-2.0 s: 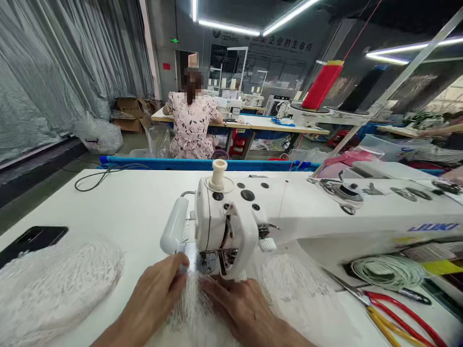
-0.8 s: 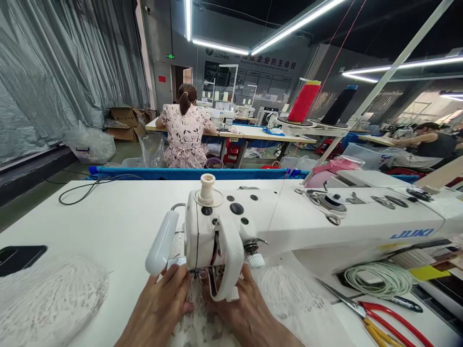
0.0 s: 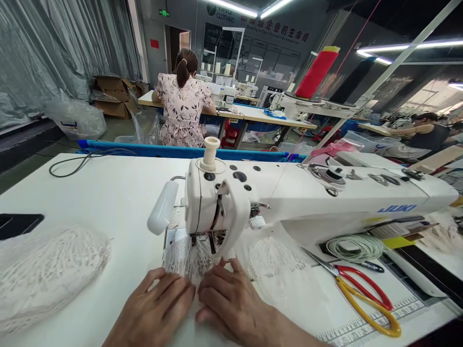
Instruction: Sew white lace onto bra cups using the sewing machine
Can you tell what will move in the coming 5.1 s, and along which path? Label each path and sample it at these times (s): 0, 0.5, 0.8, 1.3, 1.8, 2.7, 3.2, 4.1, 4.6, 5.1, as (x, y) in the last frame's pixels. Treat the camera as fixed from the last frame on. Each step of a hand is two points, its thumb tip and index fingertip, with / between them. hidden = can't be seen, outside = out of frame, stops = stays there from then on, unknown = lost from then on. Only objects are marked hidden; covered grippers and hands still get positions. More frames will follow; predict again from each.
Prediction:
white lace and mesh bra cup piece: (192, 268) (193, 271) (193, 271) (192, 269) (192, 262) (185, 248) (179, 236) (173, 288) outside hidden
left hand: (186, 303)/(195, 296) (185, 292)/(194, 296) (186, 304)/(194, 303) (190, 313)/(201, 306) (194, 267)/(202, 258) (190, 272)/(199, 264) (194, 267)/(198, 254) unknown
right hand: (195, 315)/(206, 304) (207, 292)/(204, 302) (210, 300)/(212, 312) (201, 342)/(213, 320) (193, 308)/(199, 254) (204, 298)/(203, 262) (204, 274)/(206, 255) (190, 309)/(198, 275) (190, 332)/(192, 325) unknown

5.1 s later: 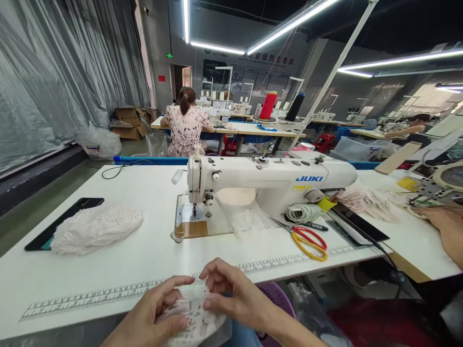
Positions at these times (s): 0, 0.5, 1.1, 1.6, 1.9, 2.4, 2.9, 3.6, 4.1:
white lace and mesh bra cup piece: (195, 321) outside outside outside outside outside outside outside (184, 346)
left hand: (191, 311)/(195, 282) outside/(201, 346) (197, 344)/outside (198, 346)/(197, 335) outside/(201, 337) outside (199, 336)/outside (199, 334)/outside (193, 340)/(189, 339)
right hand: (202, 306)/(201, 280) outside/(207, 326) outside outside outside outside outside outside (191, 343)/(206, 332)

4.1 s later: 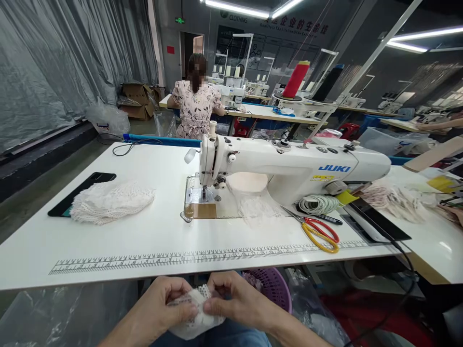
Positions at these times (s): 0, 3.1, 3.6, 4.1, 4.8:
white lace and mesh bra cup piece: (195, 314) (193, 188) (191, 193) stops
right hand: (202, 314)/(215, 305) (213, 206)/(209, 203) (213, 204)/(211, 200) (211, 208)/(210, 202) (209, 206)/(209, 197)

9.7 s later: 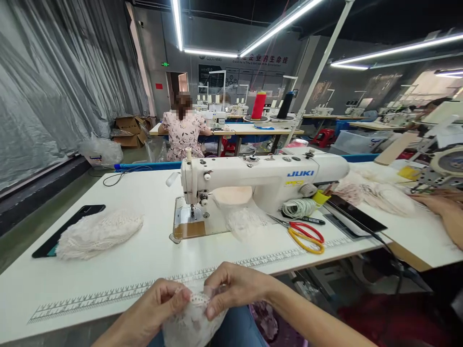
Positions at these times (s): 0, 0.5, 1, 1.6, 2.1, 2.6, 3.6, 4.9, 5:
white lace and mesh bra cup piece: (192, 320) outside outside outside outside outside (189, 343) (182, 242) (181, 242)
left hand: (196, 288)/(199, 316) (205, 339)/(222, 338) (195, 336)/(202, 337) (190, 345)/(200, 339) (194, 343)/outside (181, 344)/outside unknown
right hand: (214, 329)/(208, 318) outside outside outside outside outside outside (193, 237)/(199, 236) (194, 236)/(199, 237)

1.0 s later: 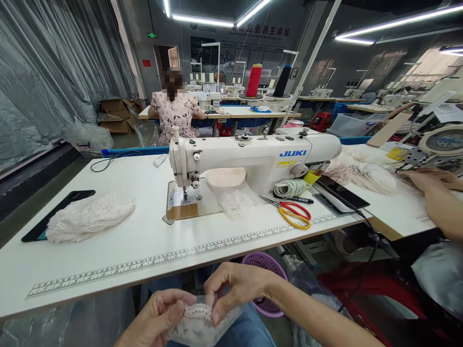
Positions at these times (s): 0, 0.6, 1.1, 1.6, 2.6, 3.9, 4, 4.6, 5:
white lace and mesh bra cup piece: (198, 325) (192, 327) (190, 330) (185, 328) (181, 306) (175, 222) (174, 222) (172, 211) (177, 208)
left hand: (186, 299)/(193, 300) (181, 307)/(192, 302) (185, 305)/(183, 324) (173, 306)/(180, 317) unknown
right hand: (216, 329)/(210, 321) (211, 332)/(206, 324) (217, 325)/(209, 324) (210, 323)/(202, 322) (216, 313)/(212, 307) (186, 218)/(191, 216) (187, 217)/(192, 217) (196, 206)/(190, 207) (191, 208)/(189, 207)

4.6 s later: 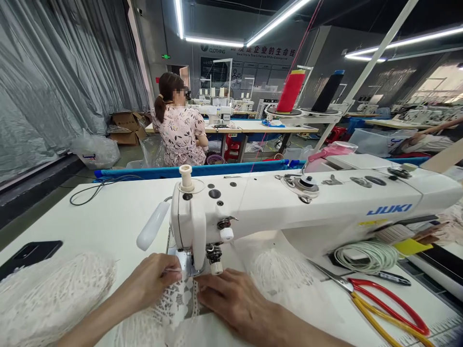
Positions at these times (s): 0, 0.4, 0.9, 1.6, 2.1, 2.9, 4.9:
white lace and mesh bra cup piece: (165, 310) (175, 298) (159, 280) (161, 264) (165, 256) (166, 255) hidden
right hand: (210, 298)/(199, 298) (200, 300)/(197, 294) (203, 313)/(200, 298) (198, 300)/(198, 291) (202, 286)/(194, 279) (200, 292)/(195, 284) unknown

